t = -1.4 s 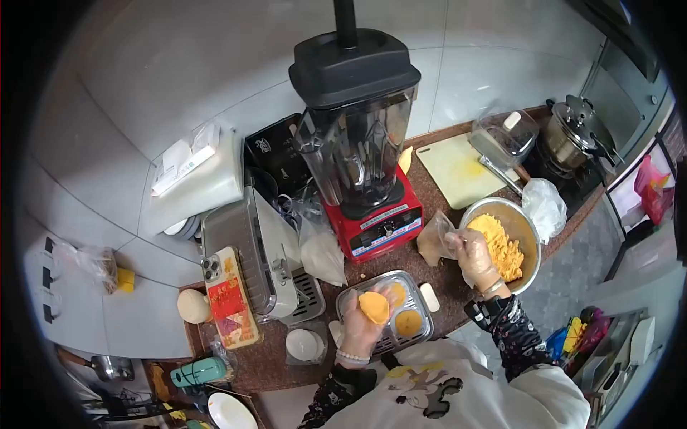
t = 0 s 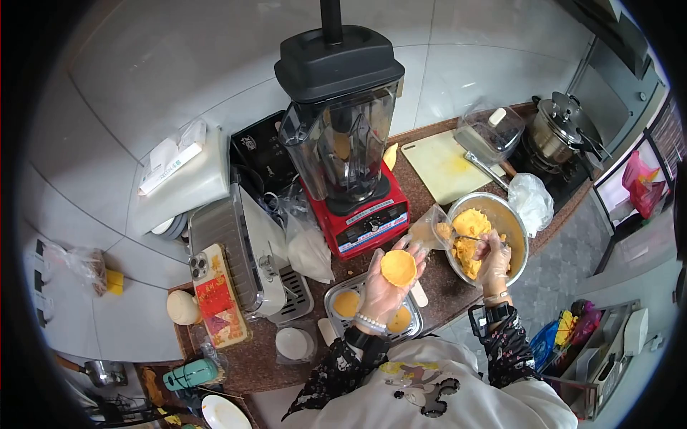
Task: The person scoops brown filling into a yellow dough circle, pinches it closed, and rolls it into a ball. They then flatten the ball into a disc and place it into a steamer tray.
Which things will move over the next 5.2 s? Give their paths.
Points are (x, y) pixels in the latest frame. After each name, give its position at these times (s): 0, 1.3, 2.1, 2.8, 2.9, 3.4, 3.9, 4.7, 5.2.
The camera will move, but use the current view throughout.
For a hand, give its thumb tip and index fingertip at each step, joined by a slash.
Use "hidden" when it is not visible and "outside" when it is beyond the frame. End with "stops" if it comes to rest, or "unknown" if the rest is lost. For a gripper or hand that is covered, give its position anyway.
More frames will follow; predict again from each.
yellow dough piece: (398, 267) (412, 262) (415, 263) (395, 262) (386, 268) (365, 276) (388, 297) (383, 292) (404, 300)
small metal spoon: (459, 236) (437, 254) (443, 254) (468, 236) (465, 233) (454, 232) stops
left hand: (379, 250)/(404, 239) (397, 242)/(419, 236) (399, 244)/(420, 238) (380, 245)/(403, 236) (370, 250)/(394, 240) (344, 261)/(371, 246) (371, 275)/(403, 271) (367, 267)/(403, 261) (388, 271)/(417, 271)
right hand: (494, 230)/(484, 236) (461, 235)/(455, 248) (474, 234)/(467, 248) (503, 228)/(492, 235) (496, 223)/(487, 233) (455, 237)/(475, 220) (411, 310)/(398, 302) (405, 305)/(397, 290) (417, 289)/(413, 283)

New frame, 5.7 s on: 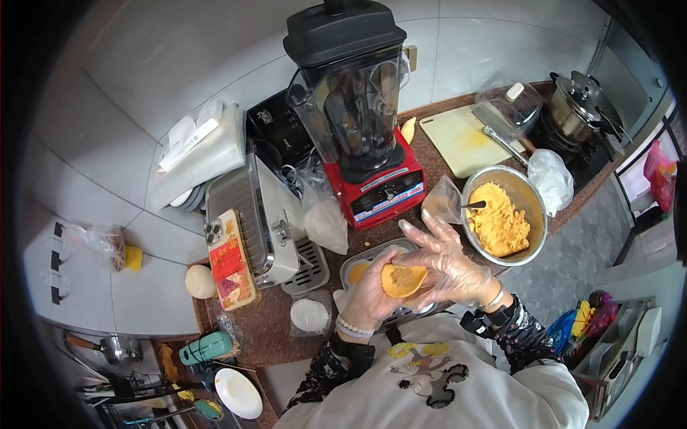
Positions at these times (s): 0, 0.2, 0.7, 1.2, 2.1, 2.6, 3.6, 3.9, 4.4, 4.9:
yellow dough piece: (403, 280) (404, 281) (406, 280) (401, 281) (388, 276) (387, 277) (391, 271) (381, 271) (403, 278) (387, 272)
left hand: (389, 251)/(407, 252) (389, 254)/(415, 252) (392, 250)/(417, 250) (386, 245)/(415, 247) (378, 241)/(413, 244) (371, 241)/(411, 246) (359, 243)/(406, 245) (365, 241)/(402, 232) (377, 241)/(420, 237) (368, 248)/(402, 233)
right hand: (412, 302)/(400, 265) (414, 292)/(401, 266) (411, 288)/(405, 271) (400, 289)/(391, 272) (406, 280)/(395, 274) (406, 281)/(395, 269) (405, 279)/(397, 243) (400, 286)/(385, 259) (398, 305)/(385, 274) (411, 281)/(400, 251)

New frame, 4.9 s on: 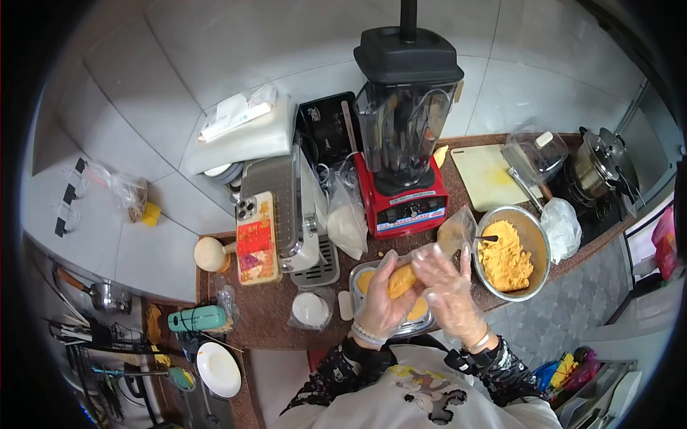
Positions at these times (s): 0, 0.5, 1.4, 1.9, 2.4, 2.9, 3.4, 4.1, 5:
yellow dough piece: (403, 280) (393, 273) (416, 280) (444, 272) (410, 256) (404, 252) (407, 256) (409, 264) (385, 253)
left hand: (391, 254)/(423, 248) (389, 246)/(420, 251) (418, 247)/(446, 248) (425, 245)/(464, 250) (425, 246)/(437, 219) (383, 219)/(422, 210) (385, 222)/(424, 223) (388, 232)/(424, 228) (364, 234)/(388, 219)
right hand: (422, 292)/(418, 263) (407, 274)/(405, 260) (423, 287)/(420, 266) (443, 310)/(437, 284) (435, 270)/(429, 241) (407, 257)/(406, 246) (402, 261)/(400, 247) (403, 270)/(401, 256) (402, 264)/(412, 247)

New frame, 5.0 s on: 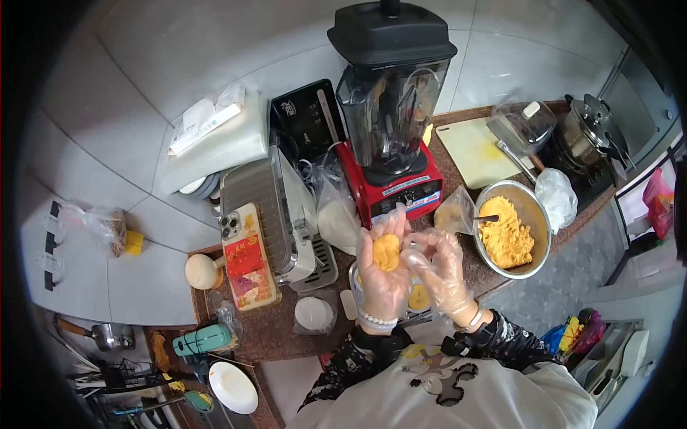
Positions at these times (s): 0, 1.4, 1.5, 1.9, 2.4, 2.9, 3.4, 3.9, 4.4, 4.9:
yellow dough piece: (386, 252) (405, 267) (408, 266) (397, 262) (399, 259) (412, 264) (433, 248) (432, 242) (428, 250) (440, 253)
left hand: (362, 235)/(385, 215) (384, 233)/(426, 235) (386, 232)/(424, 231) (387, 230)/(422, 222) (381, 228)/(419, 207) (390, 229)/(435, 227) (420, 243)/(431, 225) (428, 250)/(433, 235) (431, 247)/(433, 240) (438, 263)/(434, 237)
right hand: (407, 261)/(415, 242) (418, 233)/(406, 213) (420, 249)/(411, 239) (410, 285)/(403, 257) (427, 251)/(429, 223) (417, 262)/(415, 259) (439, 247)/(432, 242) (443, 239)/(435, 237) (440, 245)/(435, 243) (450, 243)/(440, 241)

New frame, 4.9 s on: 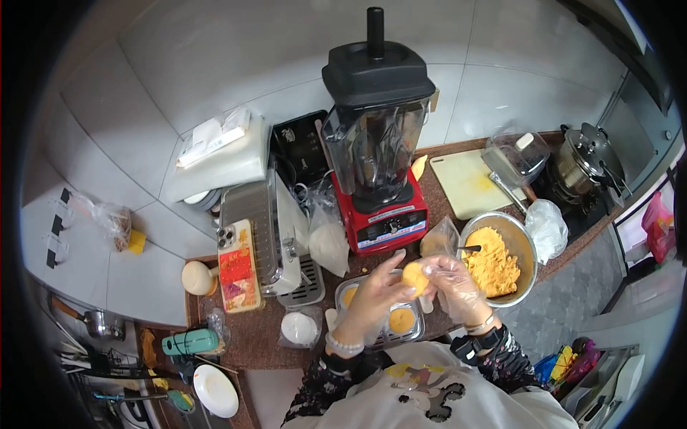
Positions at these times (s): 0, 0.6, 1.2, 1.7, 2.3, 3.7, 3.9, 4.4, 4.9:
yellow dough piece: (415, 278) (405, 292) (414, 275) (403, 283) (390, 292) (376, 296) (380, 305) (390, 297) (394, 284)
left hand: (411, 287)/(411, 263) (401, 292)/(407, 278) (402, 273)/(407, 248) (393, 250)/(430, 240) (360, 260)/(402, 247) (366, 251)/(405, 242) (378, 259)/(421, 261) (364, 256)/(411, 240) (355, 260)/(390, 219)
right hand: (425, 269)/(417, 267) (414, 289)/(407, 282) (409, 286)/(410, 270) (383, 281)/(378, 239) (411, 270)/(402, 241) (390, 303)/(377, 291) (394, 322)/(381, 310) (391, 327)/(381, 310) (398, 293)/(401, 267)

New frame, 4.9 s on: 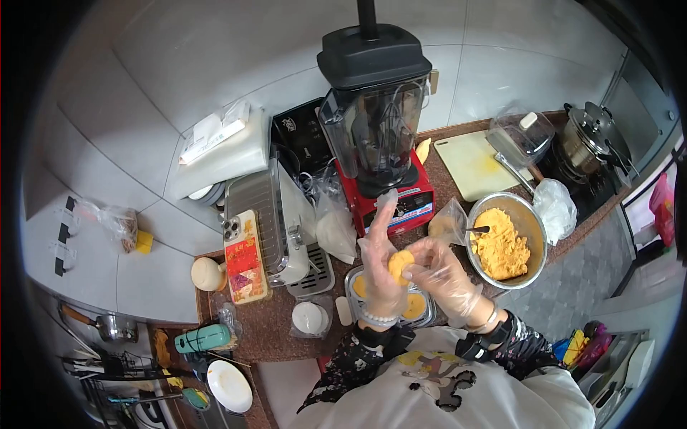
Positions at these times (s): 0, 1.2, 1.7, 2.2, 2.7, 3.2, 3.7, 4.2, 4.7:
yellow dough piece: (401, 267) (420, 273) (390, 256) (416, 264) (404, 304) (399, 317) (394, 311) stops
left hand: (360, 242)/(394, 200) (424, 275)/(430, 273) (369, 245)/(390, 224) (405, 270)/(404, 248) (428, 310)/(430, 262) (416, 322)/(413, 309) (418, 317)/(422, 297) (416, 313)/(422, 295) (413, 313)/(419, 287)
right hand: (406, 276)/(409, 249) (422, 264)/(410, 259) (421, 251)/(416, 242) (421, 264)/(421, 252) (413, 317)/(407, 293) (406, 323)/(398, 316) (410, 317)/(407, 303) (416, 319)/(411, 305) (415, 322)/(406, 310)

